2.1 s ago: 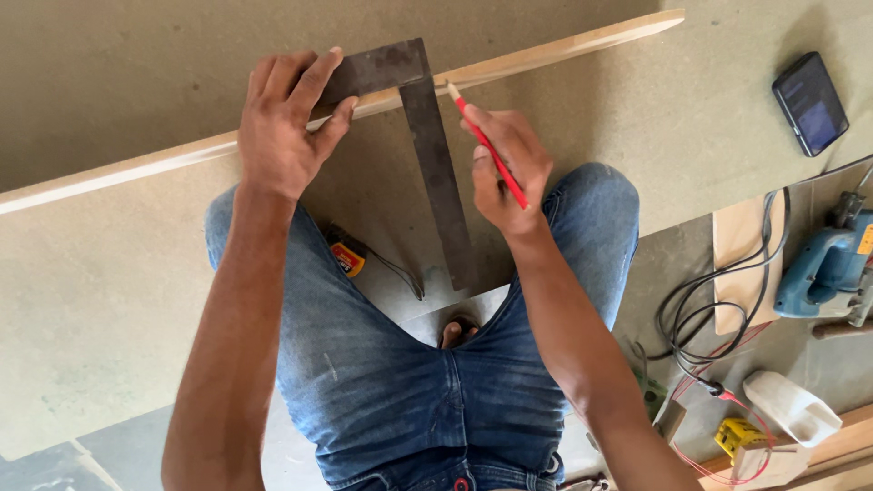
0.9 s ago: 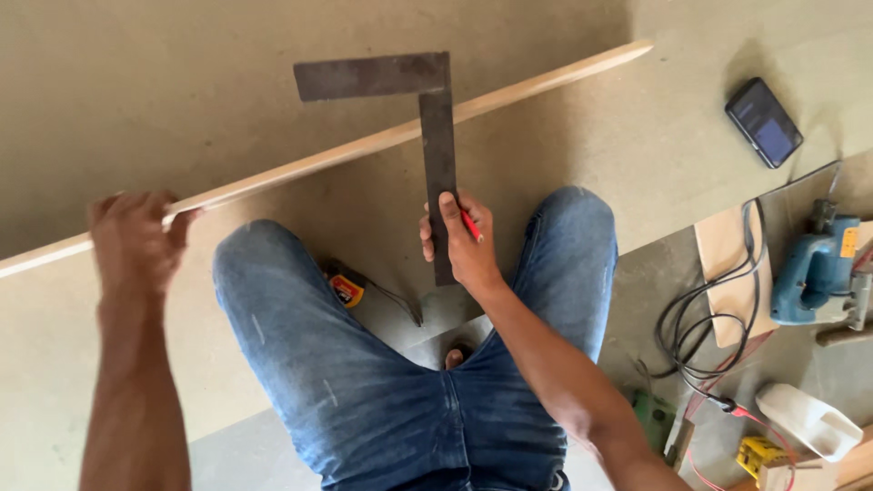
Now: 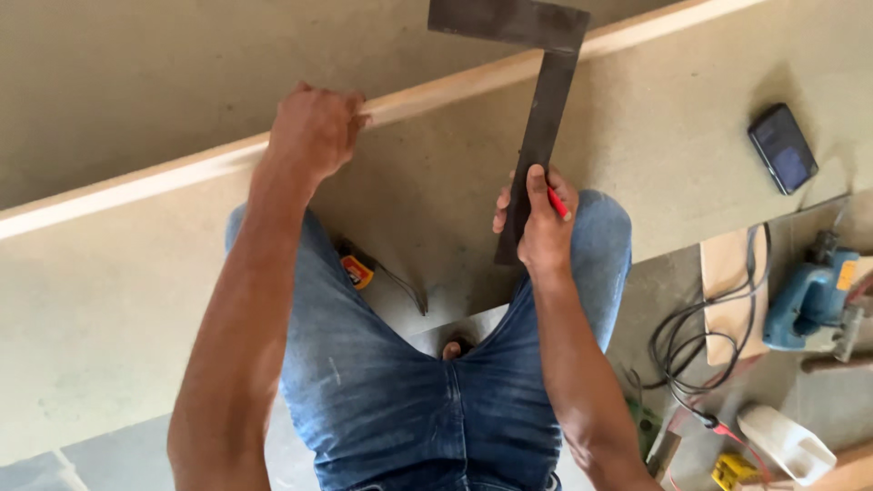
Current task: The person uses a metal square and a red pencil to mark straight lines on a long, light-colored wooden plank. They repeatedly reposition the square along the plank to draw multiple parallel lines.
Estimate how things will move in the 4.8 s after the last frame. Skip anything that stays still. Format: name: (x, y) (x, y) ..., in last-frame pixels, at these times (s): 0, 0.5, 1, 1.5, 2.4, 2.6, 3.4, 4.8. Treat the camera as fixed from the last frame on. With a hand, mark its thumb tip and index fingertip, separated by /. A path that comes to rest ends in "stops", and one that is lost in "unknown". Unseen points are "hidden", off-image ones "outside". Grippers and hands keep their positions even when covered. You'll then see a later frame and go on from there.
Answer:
dark metal try square: (548, 100) (440, 157) (423, 151) (425, 142) (426, 148) stops
red pencil: (557, 202) (486, 224) (468, 219) (470, 212) (471, 154) (479, 157) (473, 156) (485, 153)
long light wooden plank: (396, 106) (407, 135) (397, 125) (400, 116) (401, 119) (400, 119) (399, 123) (406, 121)
left hand: (364, 127)/(354, 126) (358, 154)/(315, 82) (357, 143)/(346, 85) (355, 122)/(349, 78) (358, 124)/(351, 83) (358, 123)/(351, 82) (361, 126)/(353, 86) (367, 137)/(357, 84)
right hand: (537, 172)/(517, 182) (458, 209)/(447, 223) (441, 200)/(430, 216) (447, 191)/(437, 200) (467, 150)/(460, 129) (477, 153)/(470, 133) (467, 153)/(461, 131) (484, 153)/(480, 130)

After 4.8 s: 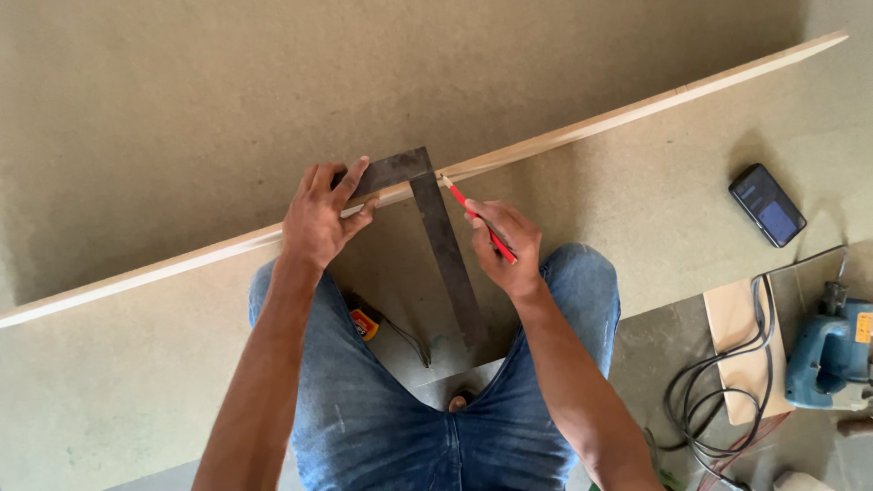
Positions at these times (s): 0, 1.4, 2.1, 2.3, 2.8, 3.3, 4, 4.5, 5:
dark metal try square: (434, 213) (433, 214) (424, 214) (424, 214) (423, 215) (425, 215) (423, 214) (428, 212) (472, 188)
red pencil: (479, 218) (482, 219) (474, 218) (473, 219) (466, 220) (468, 225) (480, 226) (480, 285) (497, 271)
long light wooden plank: (409, 190) (410, 189) (404, 188) (403, 188) (401, 190) (403, 189) (408, 188) (414, 185) (465, 173)
left hand: (375, 205)/(365, 162) (374, 205)/(363, 162) (375, 203)/(349, 167) (375, 203)/(347, 167) (376, 203)/(346, 167) (376, 202)/(347, 168) (376, 205)/(343, 171) (371, 207)/(331, 172) unknown
right hand: (479, 218)/(473, 199) (479, 216)/(472, 201) (472, 217)/(465, 200) (471, 217)/(464, 200) (465, 218)/(458, 201) (467, 222)/(457, 206) (480, 225)/(474, 207) (457, 263)/(446, 278) (487, 255)/(470, 261)

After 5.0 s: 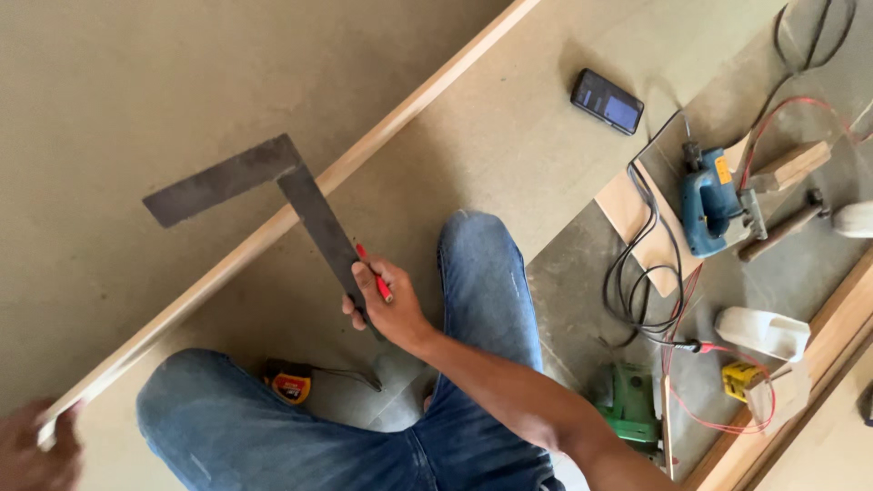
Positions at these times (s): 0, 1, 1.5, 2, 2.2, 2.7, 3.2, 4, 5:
dark metal try square: (312, 207) (225, 269) (189, 288) (192, 272) (194, 269) (196, 269) (191, 271) (190, 273) (204, 263)
red pencil: (374, 274) (375, 286) (363, 306) (319, 245) (309, 248) (320, 250) (312, 244) (318, 257) (317, 243)
long light wooden plank: (304, 195) (400, 122) (382, 127) (366, 135) (364, 136) (360, 139) (354, 144) stops
right hand: (355, 264)/(346, 276) (343, 275)/(343, 291) (329, 294)/(328, 305) (324, 251)/(305, 234) (315, 253)/(293, 237) (320, 251)/(298, 237) (314, 248)/(298, 233) (320, 257)/(296, 245) (324, 247)/(302, 233)

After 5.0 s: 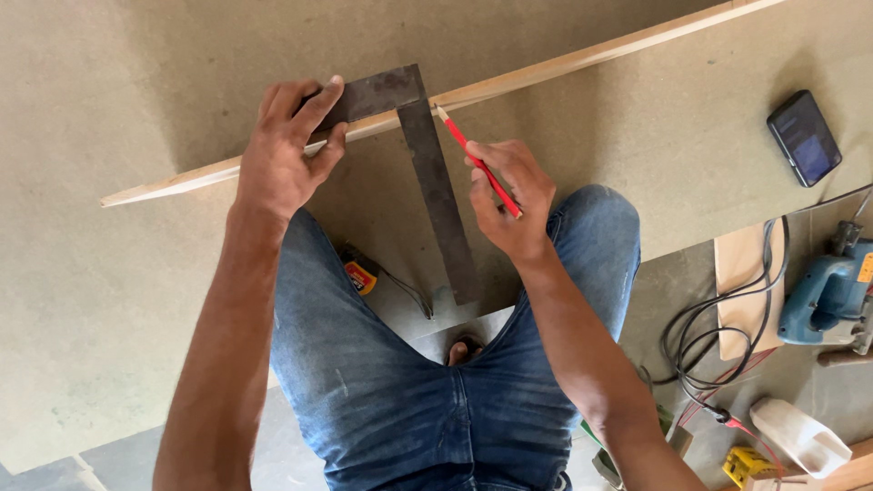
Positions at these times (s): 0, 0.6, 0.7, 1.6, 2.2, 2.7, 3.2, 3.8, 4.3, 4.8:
dark metal try square: (424, 147) (425, 148) (425, 146) (425, 146) (410, 145) (509, 222) (461, 205) (469, 209) stops
red pencil: (479, 161) (475, 159) (475, 158) (475, 164) (459, 234) (523, 310) (507, 260) (507, 233) (508, 168) outside
long light wooden plank: (559, 65) (557, 66) (558, 65) (554, 66) (570, 68) (555, 65) (549, 75) (681, 99) outside hidden
left hand: (345, 131)/(339, 83) (346, 129)/(336, 84) (346, 129)/(335, 83) (343, 128)/(334, 83) (314, 98)/(295, 87) (346, 129)/(325, 113) (288, 152)/(250, 123) (137, 265)/(71, 279) (176, 65)/outside unknown
right hand: (480, 168)/(472, 143) (477, 167)/(469, 141) (476, 166)/(468, 141) (478, 166)/(467, 143) (431, 218)/(417, 227) (486, 287)/(489, 295) (466, 243)/(471, 239) (676, 71)/(625, 7) unknown

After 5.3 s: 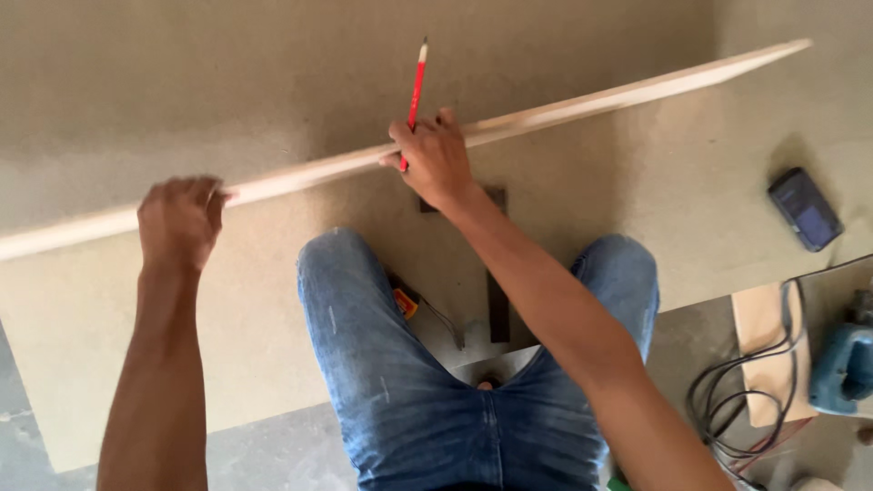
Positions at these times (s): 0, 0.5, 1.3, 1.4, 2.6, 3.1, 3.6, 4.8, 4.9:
dark metal try square: (496, 243) (496, 243) (496, 243) (495, 225) (434, 197) (436, 184) (440, 189) (435, 185) (434, 185)
red pencil: (415, 104) (519, 83) (532, 244) (533, 242) (477, 228) (529, 197) (494, 197) (478, 188) (477, 188)
long light wooden plank: (368, 160) (295, 180) (282, 182) (281, 178) (298, 205) (307, 193) (315, 193) stops
left hand: (229, 196)/(217, 187) (243, 211)/(199, 166) (357, 156)/(341, 136) (358, 156)/(345, 137) (392, 184)/(364, 131) (384, 167)/(368, 130) (385, 171)/(375, 136) (382, 170)/(368, 137) (381, 170)/(367, 138)
right hand: (381, 162)/(399, 143) (481, 116)/(493, 92) (484, 262)/(512, 241) (486, 259)/(511, 245) (429, 238)/(439, 225) (540, 199)/(536, 168) (489, 197)/(493, 177) (478, 192)/(469, 169) (479, 194)/(469, 172)

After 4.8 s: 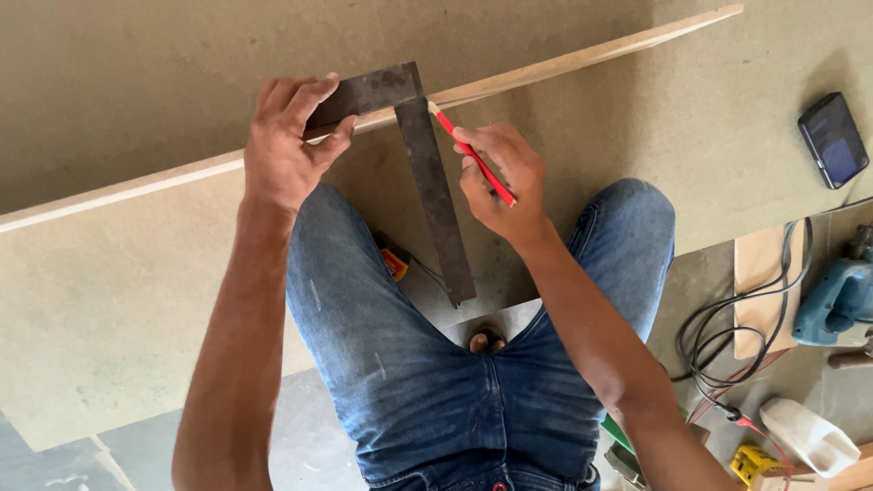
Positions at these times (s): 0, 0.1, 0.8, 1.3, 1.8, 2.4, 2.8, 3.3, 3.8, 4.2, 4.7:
red pencil: (472, 154) (472, 154) (470, 156) (481, 171) (483, 160) (467, 150) (467, 146) (481, 163) (490, 158) (481, 161) (476, 154)
right hand: (473, 159)/(461, 130) (474, 161)/(462, 134) (472, 161)/(458, 131) (480, 170)/(467, 147) (484, 166)/(474, 137) (472, 161)/(457, 127) (472, 156)/(457, 124) (487, 172)/(472, 140) (492, 166)/(483, 135) (485, 169)/(471, 137) (478, 164)/(465, 130)

